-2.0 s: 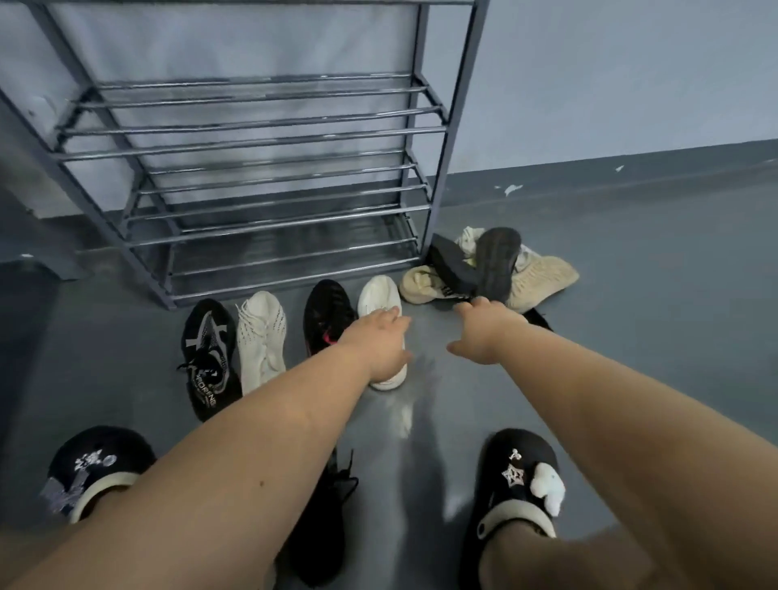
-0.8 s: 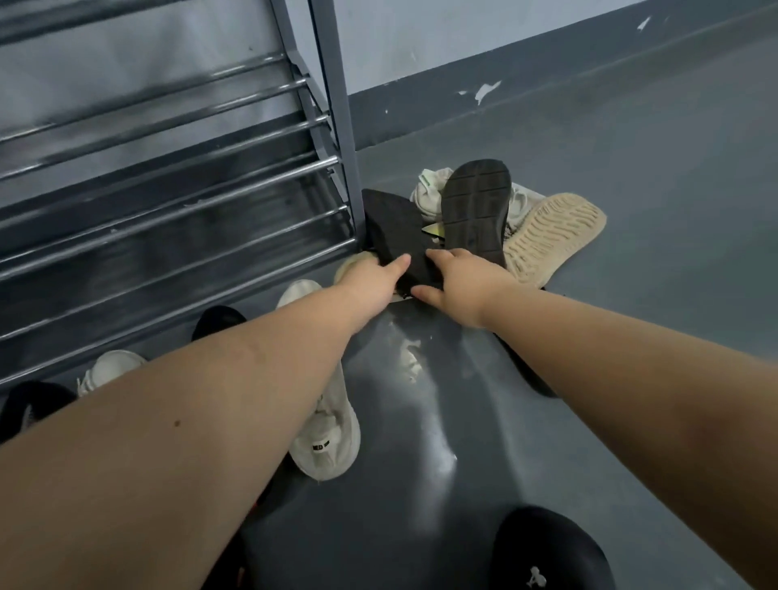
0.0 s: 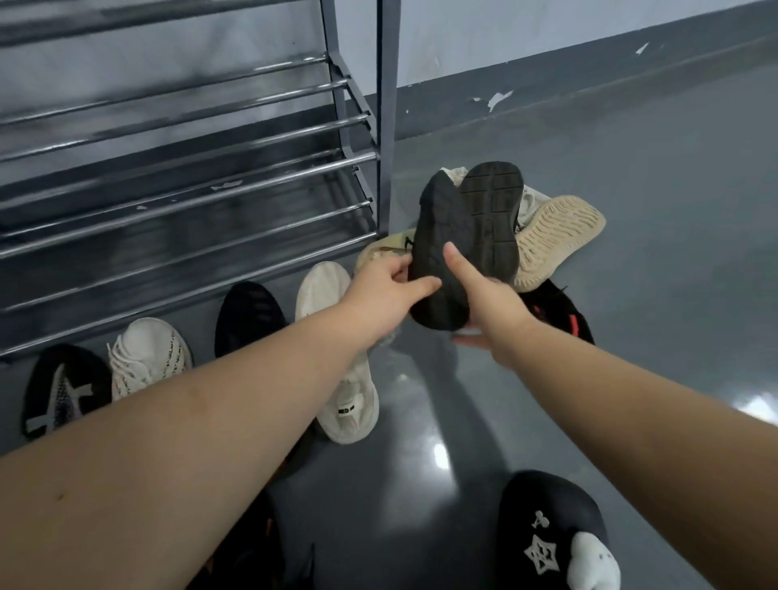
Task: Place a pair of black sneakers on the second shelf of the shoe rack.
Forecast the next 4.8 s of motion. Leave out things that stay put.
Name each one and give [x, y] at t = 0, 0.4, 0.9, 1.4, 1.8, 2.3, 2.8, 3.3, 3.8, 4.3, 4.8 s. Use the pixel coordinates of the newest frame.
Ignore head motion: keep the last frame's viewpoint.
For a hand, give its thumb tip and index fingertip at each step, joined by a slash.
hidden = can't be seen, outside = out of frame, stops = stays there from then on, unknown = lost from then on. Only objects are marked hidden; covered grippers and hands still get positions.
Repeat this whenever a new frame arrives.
black sneaker with grey pattern: [441, 252] [432, 335] [411, 378] [409, 391] [318, 357] outside [9, 378] [118, 397] [148, 397] [146, 395] [61, 418]
black sneaker with grey pattern: [64, 395] [64, 395] [64, 395] [64, 395] [64, 395] [64, 395] [64, 395] [64, 395] [95, 432] [95, 428] [2, 483]
left hand: [439, 278]/[433, 259] [406, 352]/[414, 357] [410, 418]/[406, 395] [408, 450]/[398, 406] [303, 435]/[307, 390] outside outside [66, 486]/[81, 435] [83, 511]/[53, 511] [74, 486]/[84, 487] outside
right hand: [439, 245]/[442, 278] [450, 345]/[405, 371] [428, 399]/[418, 397] [427, 424]/[422, 408] [324, 396]/[331, 372] outside outside [88, 494]/[130, 436] [123, 482]/[159, 425] [118, 480]/[151, 425] [9, 512]/[38, 469]

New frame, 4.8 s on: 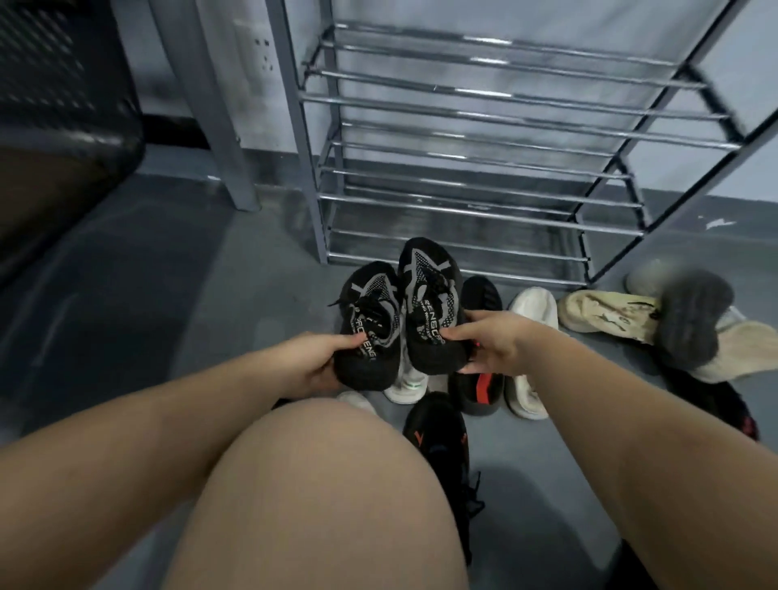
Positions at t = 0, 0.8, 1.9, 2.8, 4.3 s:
black sneaker with grey pattern: [432, 305] [769, 207] [472, 70] [442, 64] [428, 47]
black sneaker with grey pattern: [368, 325] [562, 234] [383, 104] [366, 75] [358, 32]
left hand: [369, 342]/[369, 351] [574, 256]/[562, 282] [380, 107]/[382, 125] [394, 140]/[332, 107] [384, 108]/[319, 58]
right hand: [438, 336]/[431, 324] [756, 259]/[744, 241] [485, 115]/[489, 106] [423, 128]/[456, 100] [438, 123]/[477, 87]

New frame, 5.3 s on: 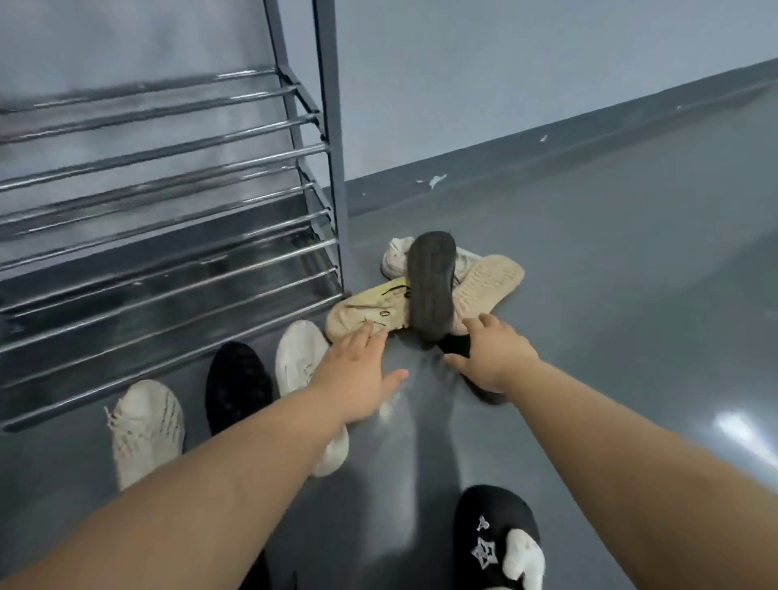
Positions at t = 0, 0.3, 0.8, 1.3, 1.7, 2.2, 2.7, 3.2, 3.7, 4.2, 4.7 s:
black sneaker with orange marks: [432, 285] [432, 285] [433, 280] [440, 303] [417, 351] [380, 372] [372, 372] [378, 447] [375, 464] outside outside
left hand: [406, 364]/[386, 317] [409, 348]/[392, 314] [427, 310]/[412, 308] [429, 331]/[414, 317] [407, 387]/[384, 361] [395, 422]/[367, 391] [358, 425]/[358, 407] [364, 502]/[366, 483] [357, 537]/[363, 509] outside outside
right hand: [444, 354]/[465, 322] [434, 370]/[452, 331] [435, 317]/[446, 308] [435, 344]/[434, 345] [407, 361]/[400, 374] [393, 388]/[383, 391] [383, 413]/[375, 406] [372, 469]/[381, 481] [371, 505]/[385, 507] outside outside

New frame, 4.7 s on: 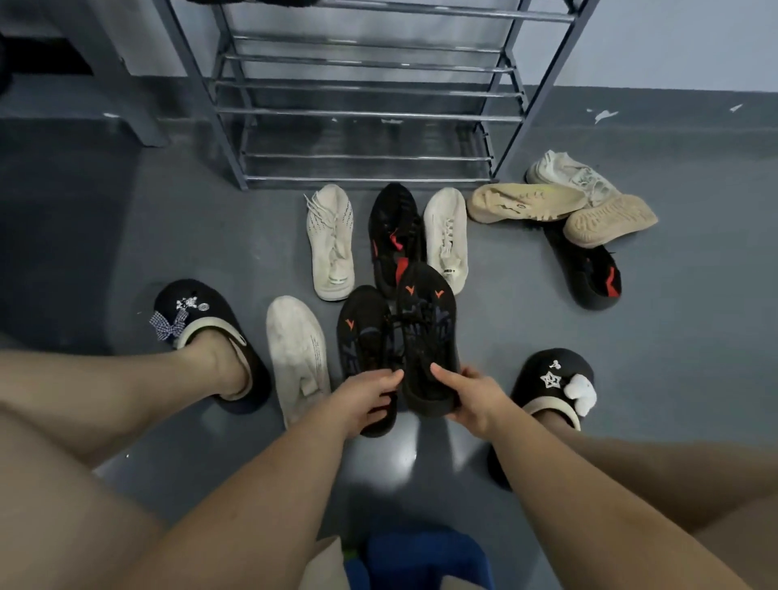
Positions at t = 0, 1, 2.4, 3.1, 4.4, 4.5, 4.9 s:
black sneaker with orange marks: [428, 337] [430, 370] [523, 89] outside outside outside outside
black sneaker with orange marks: [366, 356] [375, 355] [387, 69] [408, 21] outside outside outside
left hand: [404, 373]/[401, 374] [392, 389]/[385, 395] [355, 56]/[389, 77] [397, 15]/[418, 31] [439, 5]/outside outside outside
right hand: [427, 369]/[432, 367] [435, 401]/[428, 399] [552, 91]/[512, 120] outside/[495, 28] [479, 6]/outside [483, 12]/outside outside

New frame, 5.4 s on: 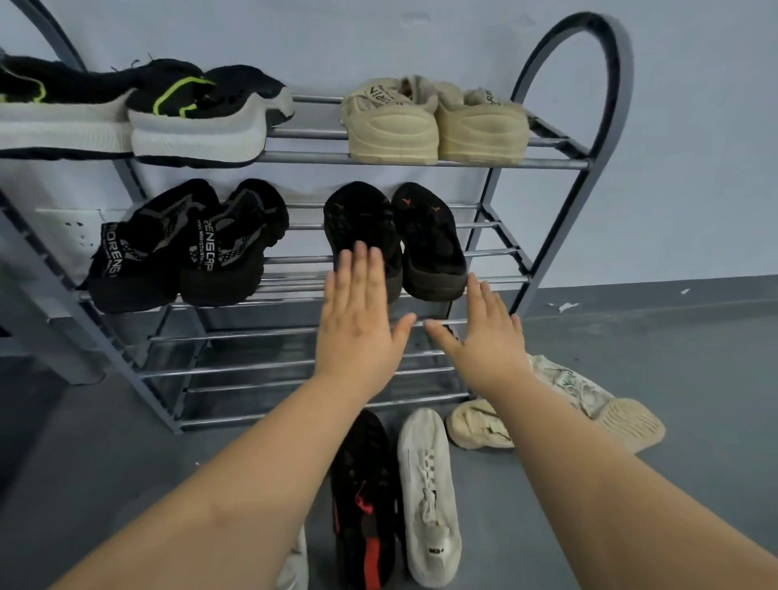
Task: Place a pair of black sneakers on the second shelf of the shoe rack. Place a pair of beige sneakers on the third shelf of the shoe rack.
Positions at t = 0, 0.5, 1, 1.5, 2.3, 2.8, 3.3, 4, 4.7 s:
beige sneaker with yellow stripe: [628, 426] [628, 426] [628, 426] [628, 426] [641, 475] [598, 528] [528, 526] [527, 570] [527, 570]
left hand: [412, 302]/[366, 240] [533, 499]/[523, 426] [573, 506]/[563, 455] [600, 477]/[580, 441] [606, 488]/[600, 479] [539, 527]/[521, 520] [501, 563]/[502, 549] [516, 563]/[492, 529] [480, 455]/[467, 415]
right hand: [426, 318]/[472, 269] [610, 531]/[621, 466] [609, 512]/[625, 474] [614, 459]/[638, 456] [623, 497]/[614, 491] [584, 531]/[556, 522] [528, 568]/[516, 557] [527, 562]/[544, 548] [502, 465]/[509, 424]

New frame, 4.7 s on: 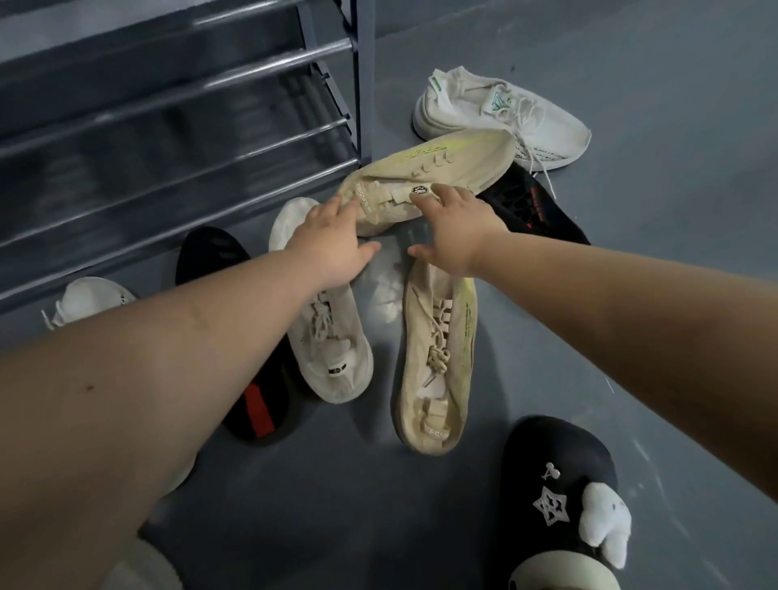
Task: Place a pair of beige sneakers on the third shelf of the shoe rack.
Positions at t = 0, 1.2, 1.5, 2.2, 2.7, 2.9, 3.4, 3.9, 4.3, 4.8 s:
beige sneaker with yellow stripe: [436, 353] [436, 353] [436, 353] [436, 353] [446, 358] [443, 367] hidden hidden hidden hidden
beige sneaker with yellow stripe: [425, 179] [444, 226] [428, 258] [376, 330] [374, 327] [368, 333] [222, 310] hidden hidden hidden
left hand: [377, 238]/[352, 188] [385, 249]/[385, 248] [382, 287]/[388, 281] [348, 396]/[332, 355] [349, 399]/[331, 359] [342, 399]/[327, 359] [204, 457]/[233, 379] unknown
right hand: [407, 242]/[413, 183] [455, 226]/[496, 200] [440, 274]/[439, 266] [453, 366]/[472, 356] [418, 423]/[434, 401] [422, 418]/[425, 400] [531, 411]/[521, 394] unknown

